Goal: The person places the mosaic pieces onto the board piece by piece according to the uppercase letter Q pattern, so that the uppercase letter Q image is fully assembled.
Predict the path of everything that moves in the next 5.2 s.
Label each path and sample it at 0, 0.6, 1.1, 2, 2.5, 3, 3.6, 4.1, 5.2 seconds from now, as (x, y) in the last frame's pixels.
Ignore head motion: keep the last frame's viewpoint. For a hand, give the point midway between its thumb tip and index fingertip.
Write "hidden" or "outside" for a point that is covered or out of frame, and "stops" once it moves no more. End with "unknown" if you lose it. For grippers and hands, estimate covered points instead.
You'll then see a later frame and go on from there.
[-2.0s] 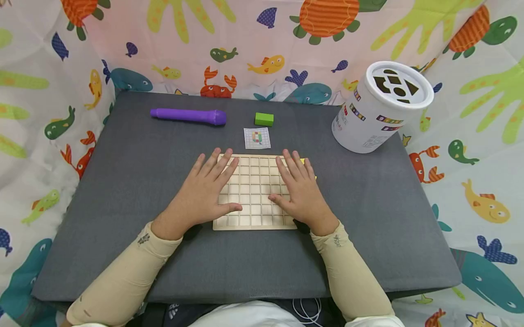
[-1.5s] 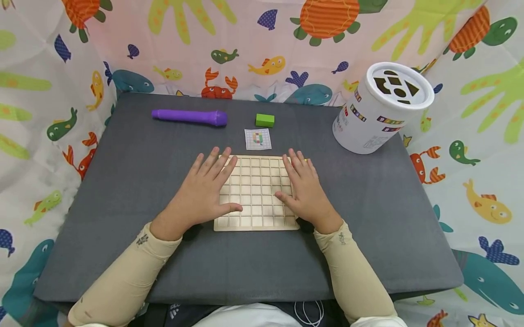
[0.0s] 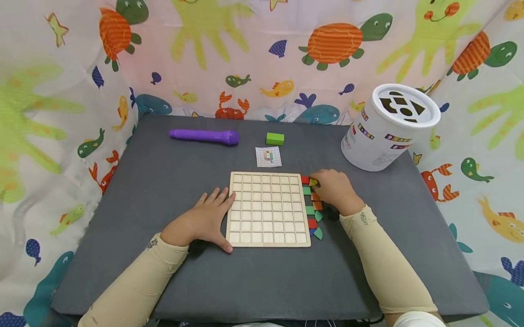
yellow quarter-circle mosaic piece: (313, 182) (313, 187) (314, 185) (258, 188) stops
red square mosaic piece: (305, 180) (305, 180) (305, 180) (305, 180) (305, 180) (305, 180) (305, 180) (305, 182) (283, 180)
right hand: (312, 181) (314, 190) (314, 190) (262, 194) (258, 192) (260, 191) (303, 177) (307, 180) (286, 182)

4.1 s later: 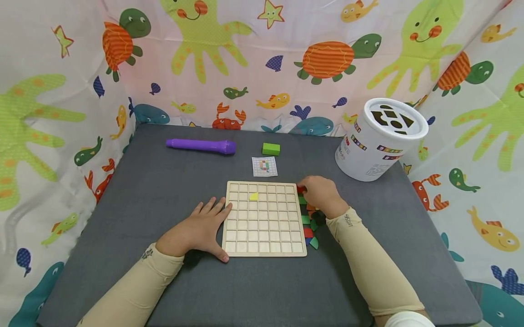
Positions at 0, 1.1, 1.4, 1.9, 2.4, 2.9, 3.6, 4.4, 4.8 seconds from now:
red square mosaic piece: (300, 190) (280, 188) (268, 193) (262, 196) stops
right hand: (303, 188) (282, 190) (271, 196) (265, 198) (264, 198) (294, 189) (319, 205) stops

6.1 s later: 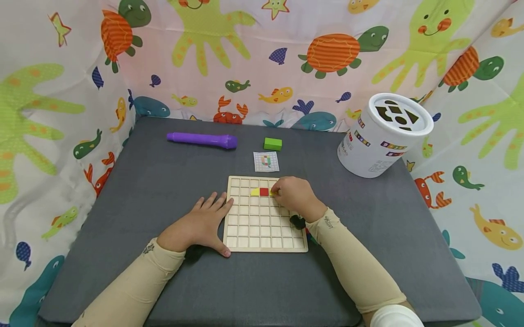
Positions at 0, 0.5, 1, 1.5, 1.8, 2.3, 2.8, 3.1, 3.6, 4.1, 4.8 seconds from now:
orange square mosaic piece: hidden hidden hidden hidden hidden (313, 202) (313, 203) (314, 199) (306, 194) (279, 194) (256, 199)
right hand: (275, 194) (275, 193) (281, 192) (300, 193) (309, 197) (311, 204) (313, 205) (314, 201) (304, 197) (278, 197) (257, 203)

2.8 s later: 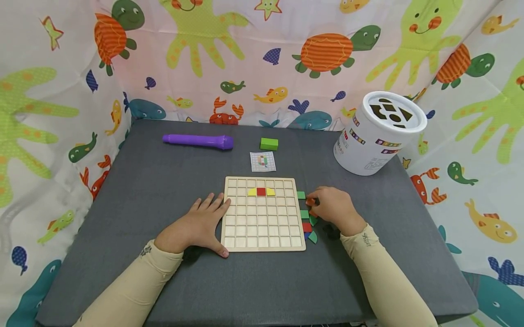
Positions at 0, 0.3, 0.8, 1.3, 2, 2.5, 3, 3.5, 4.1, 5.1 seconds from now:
orange square mosaic piece: (309, 202) (311, 198) (302, 193) (275, 193) (253, 199) stops
orange square mosaic piece: (313, 213) (313, 213) (313, 213) (313, 213) (313, 213) (313, 213) (314, 211) (315, 210) (318, 210) (272, 204)
right hand: (310, 204) (311, 200) (301, 196) (274, 196) (254, 203) (254, 205) (291, 197) (312, 213) (317, 211) (272, 207)

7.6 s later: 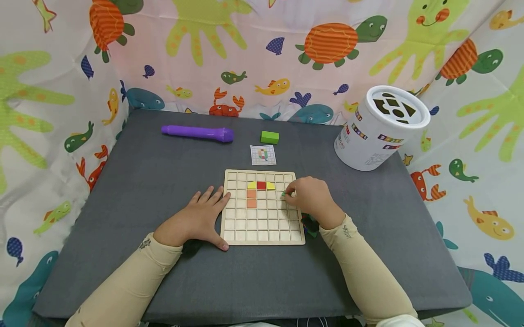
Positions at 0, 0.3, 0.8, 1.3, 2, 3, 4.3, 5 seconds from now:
green square mosaic piece: (284, 194) (271, 195) stops
green square mosaic piece: hidden hidden hidden hidden (305, 210) (288, 206) (272, 203) (272, 203)
right hand: (287, 196) (275, 197) (273, 198) (281, 196) (307, 211) (292, 205) (282, 202) (313, 212)

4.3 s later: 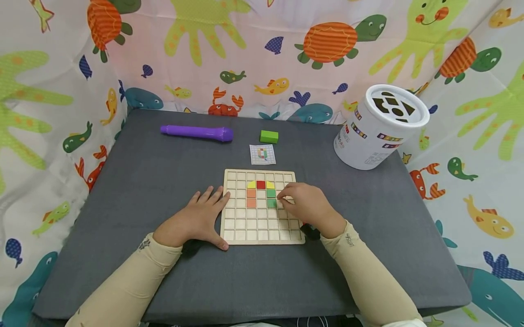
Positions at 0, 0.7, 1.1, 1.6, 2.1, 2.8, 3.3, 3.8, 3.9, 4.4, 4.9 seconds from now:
green quarter-circle mosaic piece: hidden (313, 216) (316, 213) (316, 213) (309, 209) (255, 213) stops
right hand: (281, 201) (312, 211) (313, 212) (313, 215) (307, 211) (261, 215) (255, 216) (256, 216) (257, 216) (308, 200) (310, 220)

